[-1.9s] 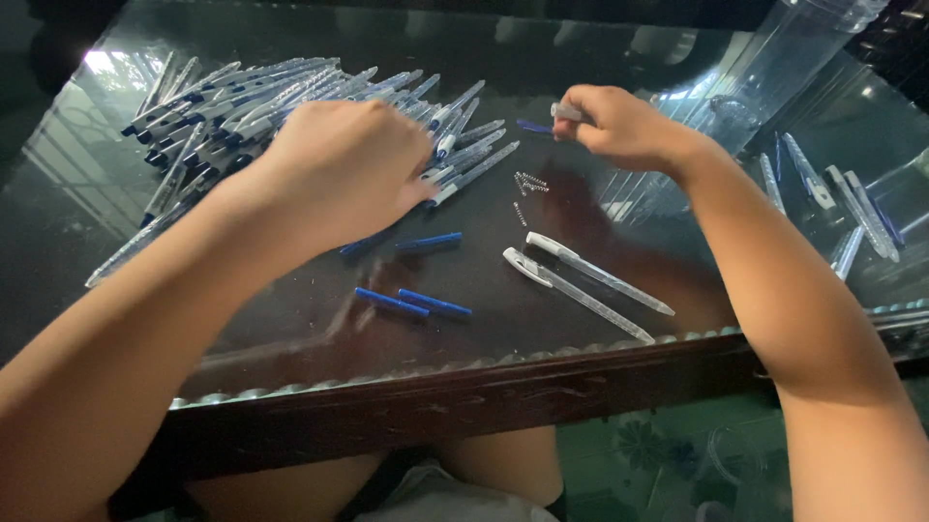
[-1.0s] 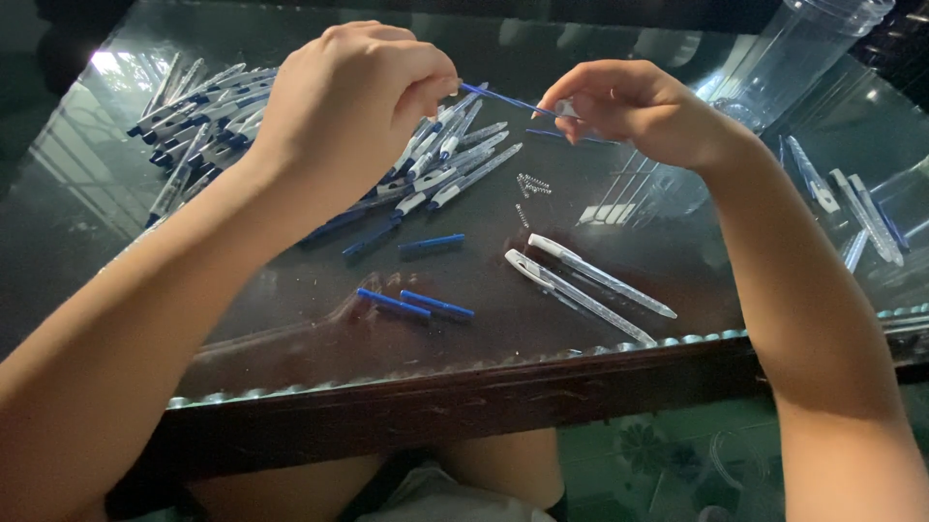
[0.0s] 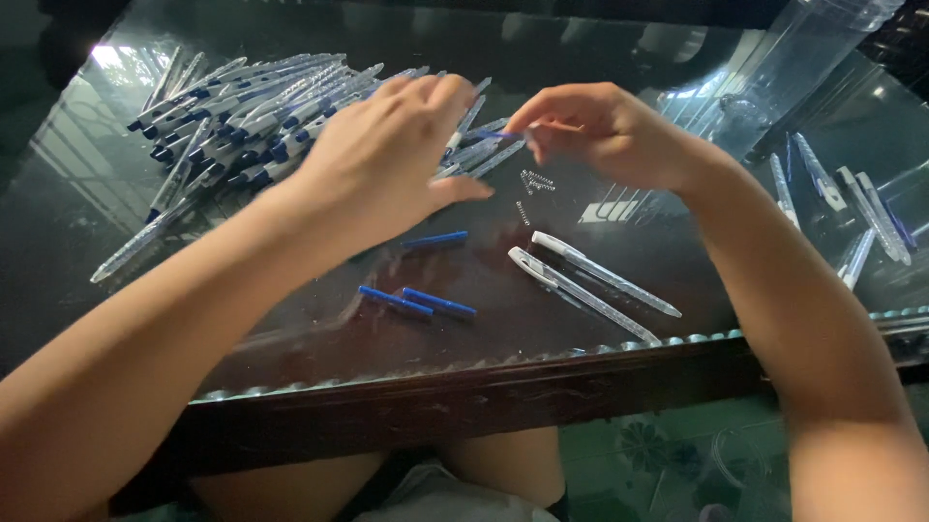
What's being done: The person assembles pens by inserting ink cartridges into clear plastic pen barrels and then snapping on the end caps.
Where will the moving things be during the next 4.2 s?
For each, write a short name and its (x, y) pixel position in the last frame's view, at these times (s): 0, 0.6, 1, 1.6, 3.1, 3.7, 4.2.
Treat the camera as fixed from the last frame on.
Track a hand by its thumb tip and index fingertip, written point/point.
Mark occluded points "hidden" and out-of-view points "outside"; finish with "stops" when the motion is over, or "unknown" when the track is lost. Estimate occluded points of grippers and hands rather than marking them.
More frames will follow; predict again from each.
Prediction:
clear pen barrel with white clip: (573, 139) (588, 148) (584, 141) (583, 144) (556, 153) (522, 146) hidden
blue ink cartridge: (504, 136) (530, 160) (520, 149) (519, 153) hidden hidden hidden
blue pen end cap: (436, 239) (459, 195) (467, 163) (469, 161) (493, 156) hidden hidden
left hand: (483, 197)/(461, 107) (437, 212)/(429, 211) (439, 171)/(434, 171) (434, 164)/(424, 174) (505, 159)/(446, 162) (487, 138)/(506, 125) (301, 109)/(292, 117)
right hand: (537, 132)/(510, 140) (560, 160)/(530, 162) (549, 144)/(519, 148) (548, 145)/(517, 152) (521, 183)/(501, 159) (506, 156)/(561, 163) (510, 156)/(479, 127)

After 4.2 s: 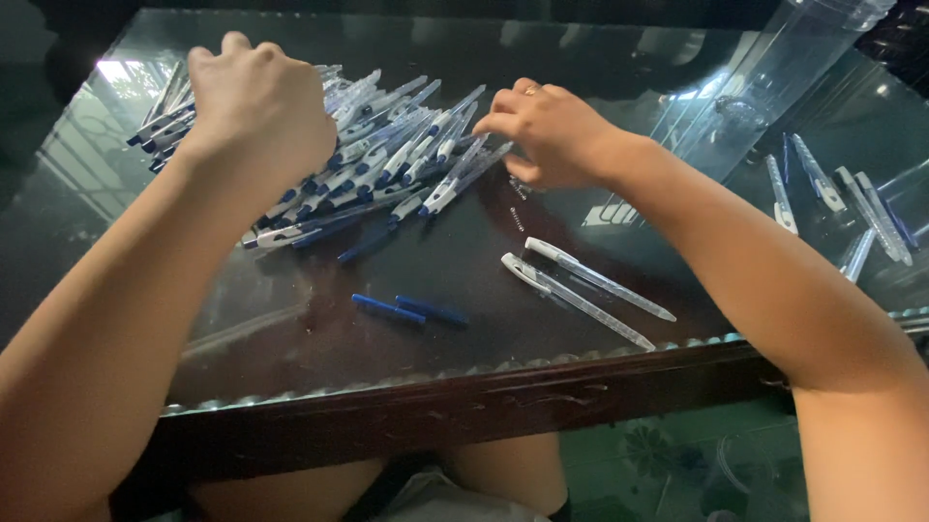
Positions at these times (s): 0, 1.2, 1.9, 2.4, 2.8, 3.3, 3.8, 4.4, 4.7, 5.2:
clear pen barrel with white clip: (598, 278) (598, 278) (598, 278) (598, 278) (598, 278) (598, 278) (598, 278) (555, 191) (555, 198) (544, 103)
small metal spring: (517, 219) (517, 219) (517, 219) (517, 219) (517, 219) (517, 219) (517, 219) (515, 217) (515, 216) (487, 115)
blue ink cartridge: hidden hidden hidden hidden (496, 150) (516, 155) stops
left hand: (304, 117)/(295, 124) (449, 194)/(418, 171) (443, 212)/(429, 175) (438, 217)/(403, 205) (443, 208)/(407, 188) (470, 175)/(442, 127) (466, 170)/(440, 147) (457, 158)/(425, 145) (461, 182)/(424, 157) (495, 125)/(497, 159)
right hand: (509, 159)/(478, 131) (501, 134)/(503, 129) (520, 136)/(497, 140) (459, 151)/(460, 147) (514, 146)/(521, 147) (558, 136)/(572, 143) (561, 264)/(583, 259) (496, 214)/(550, 198) (520, 214)/(540, 218) (485, 110)/(493, 118)

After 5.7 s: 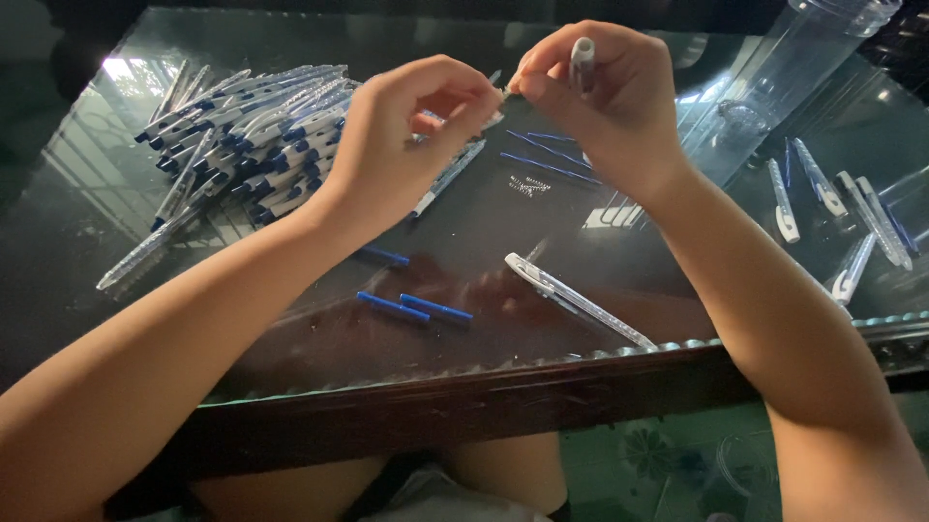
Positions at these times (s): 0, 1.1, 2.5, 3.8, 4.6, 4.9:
clear pen barrel with white clip: (584, 87) (544, 132) (609, 109) (598, 121) (570, 150) (587, 141)
blue ink cartridge: (550, 168) (550, 168) (504, 94) (509, 101) (502, 143) (509, 146)
left hand: (492, 102)/(497, 108) (490, 124)/(504, 118) (417, 88)/(448, 88) (405, 95)/(460, 76) (490, 154)/(470, 127) (384, 250)/(380, 236)
right hand: (517, 76)/(521, 81) (493, 134)/(480, 129) (566, 114)/(536, 112) (556, 125)/(520, 128) (527, 162)/(490, 144) (549, 160)/(513, 152)

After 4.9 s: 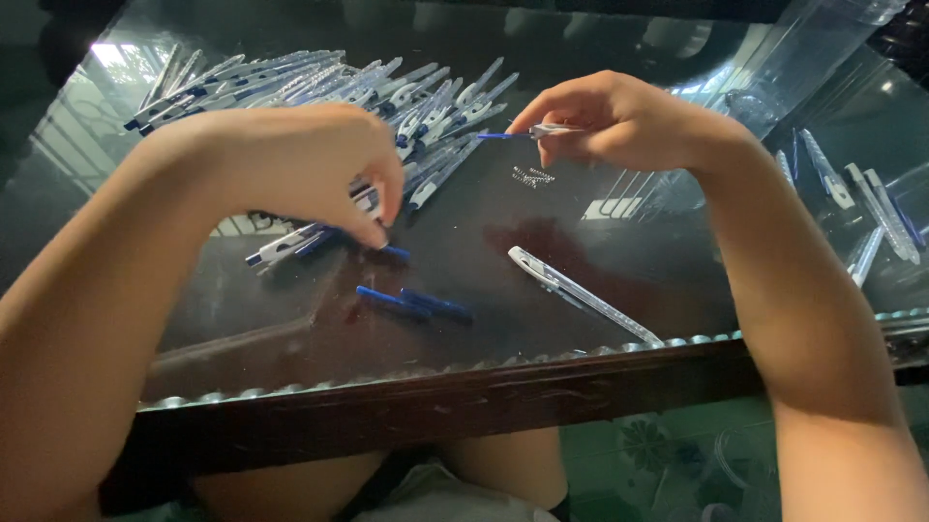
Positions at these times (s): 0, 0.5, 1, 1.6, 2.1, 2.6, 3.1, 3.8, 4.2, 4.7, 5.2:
clear pen barrel with white clip: (588, 132) (592, 126) (593, 119) (548, 125) (544, 111) (542, 111) hidden hidden hidden hidden hidden
blue pen end cap: (382, 248) (446, 166) (454, 137) (478, 124) (478, 117) (477, 117) hidden hidden hidden hidden hidden
clear pen barrel with white clip: (584, 294) (584, 294) (584, 294) (584, 294) (584, 294) (584, 294) (584, 294) (583, 284) (553, 145) (582, 133) (580, 112)
small metal spring: hidden hidden hidden hidden hidden hidden hidden hidden (532, 175) (550, 160) (524, 156)
left hand: (381, 243)/(376, 228) (430, 176)/(430, 171) (422, 154)/(419, 147) (468, 119)/(462, 121) (480, 125)/(488, 84) (495, 127)/(481, 95) (248, 134)/(274, 135) (531, 240)/(522, 249) (509, 182)/(501, 133) (490, 166)/(465, 161) (510, 193)/(500, 153)
right hand: (549, 151)/(513, 143) (546, 144)/(512, 131) (545, 139)/(507, 126) (502, 146)/(499, 118) (493, 120)/(501, 64) (496, 120)/(505, 62) (577, 125)/(583, 131) (548, 196)/(543, 193) (531, 198)/(529, 177) (561, 166)/(576, 170) (546, 159)/(553, 161)

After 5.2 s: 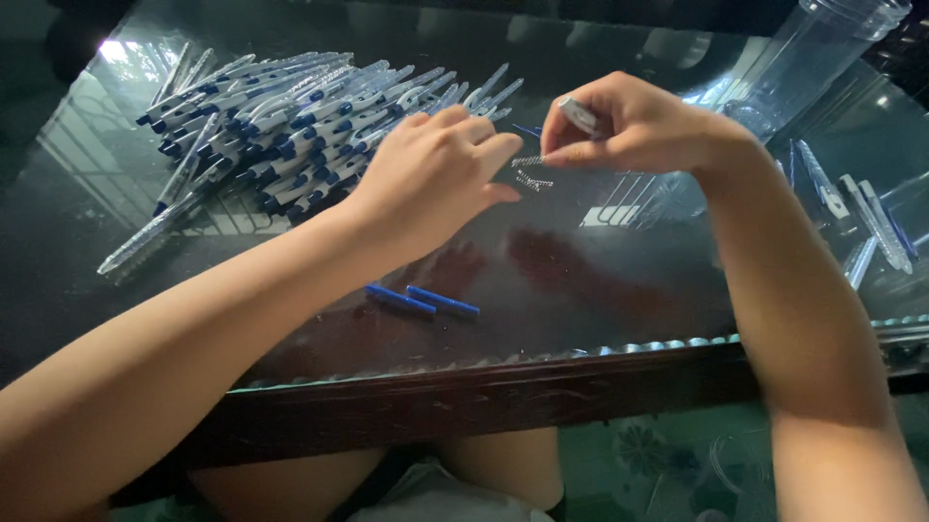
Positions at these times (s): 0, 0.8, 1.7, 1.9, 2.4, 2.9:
clear pen barrel with white clip: (584, 119) (563, 149) (550, 141) (550, 140) (455, 134) (455, 97)
left hand: (512, 198)/(503, 158) (511, 149)/(496, 164) (532, 131)/(484, 160) (535, 133)/(489, 165) (515, 123)/(467, 174) (489, 158)/(495, 108)
right hand: (548, 165)/(555, 167) (524, 177)/(513, 178) (501, 167)/(484, 112) (503, 148)/(483, 94) (558, 91)/(618, 106) (558, 150)/(562, 160)

